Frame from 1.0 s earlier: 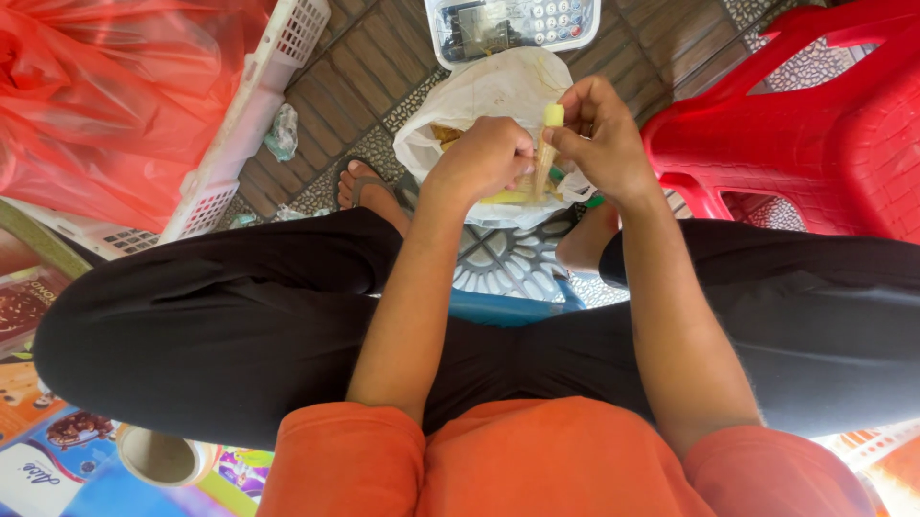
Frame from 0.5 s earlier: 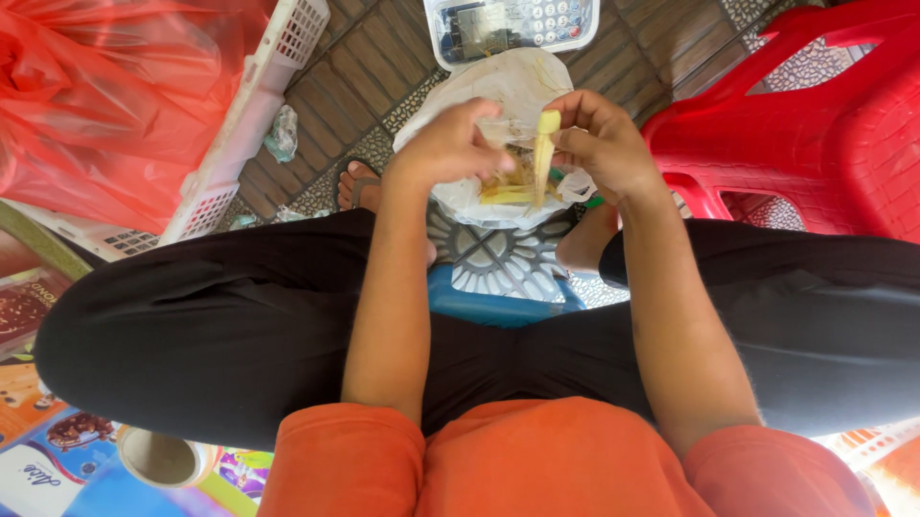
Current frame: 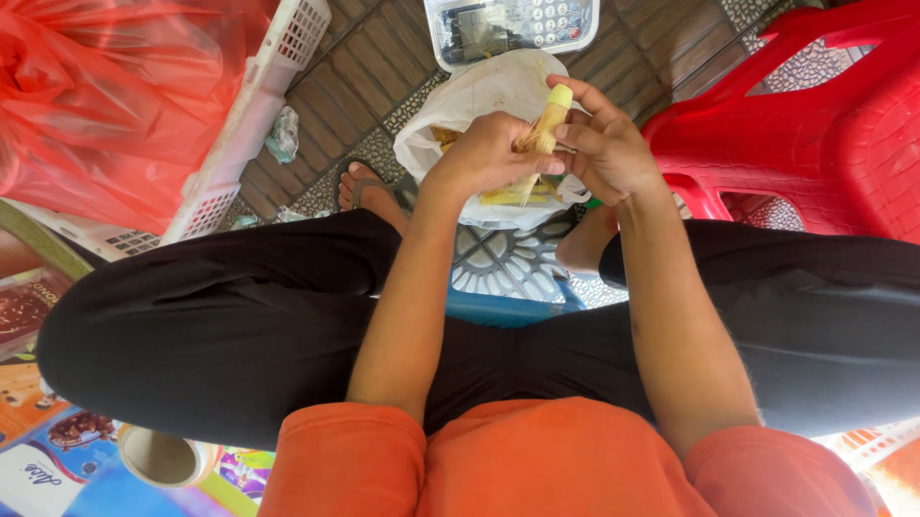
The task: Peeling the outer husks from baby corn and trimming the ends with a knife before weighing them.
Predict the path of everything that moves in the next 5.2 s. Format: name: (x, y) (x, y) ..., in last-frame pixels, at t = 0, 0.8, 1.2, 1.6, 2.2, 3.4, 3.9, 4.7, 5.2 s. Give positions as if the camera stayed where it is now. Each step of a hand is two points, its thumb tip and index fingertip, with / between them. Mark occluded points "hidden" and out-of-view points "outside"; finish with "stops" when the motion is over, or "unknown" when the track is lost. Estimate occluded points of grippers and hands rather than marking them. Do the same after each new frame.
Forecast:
pale yellow baby corn: (543, 139) (572, 102) (578, 104) (583, 107) (585, 100) (553, 131) (557, 118) (547, 104) (545, 107)
left hand: (562, 169)/(543, 164) (557, 138)/(549, 139) (562, 159)/(545, 168) (560, 159)/(545, 173) (534, 191)/(511, 187) (523, 107)/(525, 113) (539, 142)/(543, 145) (540, 138)/(535, 132) (541, 142)/(542, 138)
right hand: (564, 130)/(553, 85) (582, 103)/(583, 73) (593, 93)/(602, 63) (604, 93)/(618, 70) (608, 92)/(615, 77) (568, 113)/(560, 93) (571, 111)/(574, 87) (553, 121)/(550, 122) (569, 113)/(565, 120)

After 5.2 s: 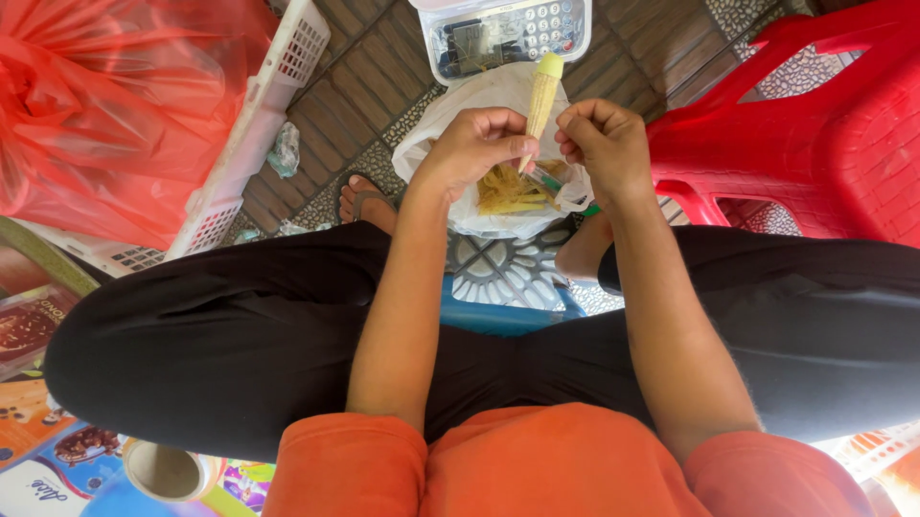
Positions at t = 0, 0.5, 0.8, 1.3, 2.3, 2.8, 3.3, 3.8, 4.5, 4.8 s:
pale yellow baby corn: (539, 111) (546, 125) (544, 108) (547, 104) (539, 88) (596, 83) (579, 105) (572, 95) (571, 97) (540, 123)
left hand: (536, 145)/(537, 141) (537, 155)/(540, 153) (531, 138)/(549, 134) (529, 134)/(548, 131) (521, 119)/(532, 117) (538, 143)/(540, 149) (551, 129)/(549, 125) (543, 124)/(540, 119) (508, 171)/(523, 130) (529, 115)/(529, 114)
right hand: (563, 116)/(560, 122) (561, 124)/(561, 132) (561, 125)/(567, 138) (589, 102)/(585, 103) (547, 153)/(545, 127) (591, 92)/(581, 88) (565, 115)/(569, 106) (570, 109)/(553, 96) (572, 104)/(554, 98) (539, 126)/(528, 132)

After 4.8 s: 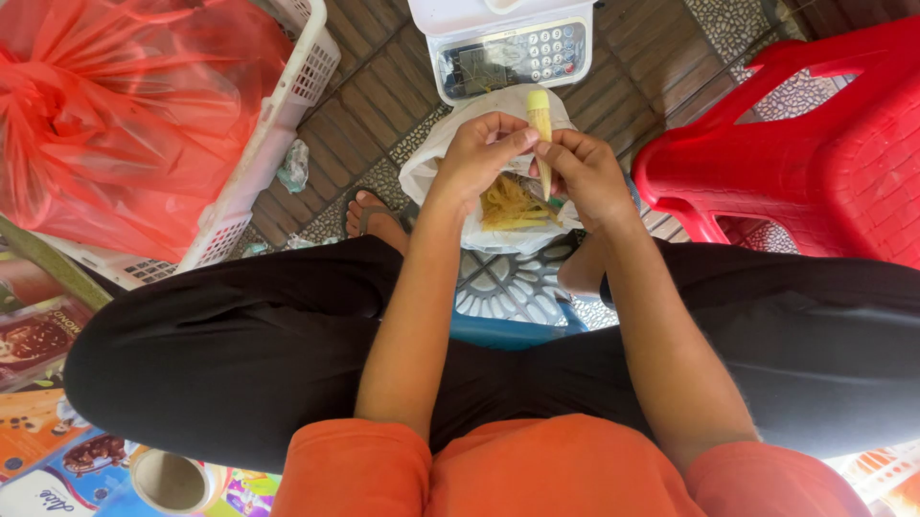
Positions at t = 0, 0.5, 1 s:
pale yellow baby corn: (542, 141) (497, 30) outside
left hand: (532, 133)/(531, 132) (494, 18)/(477, 5) outside
right hand: (541, 144)/(531, 150) (527, 148)/(519, 171) (507, 176)/(503, 183)

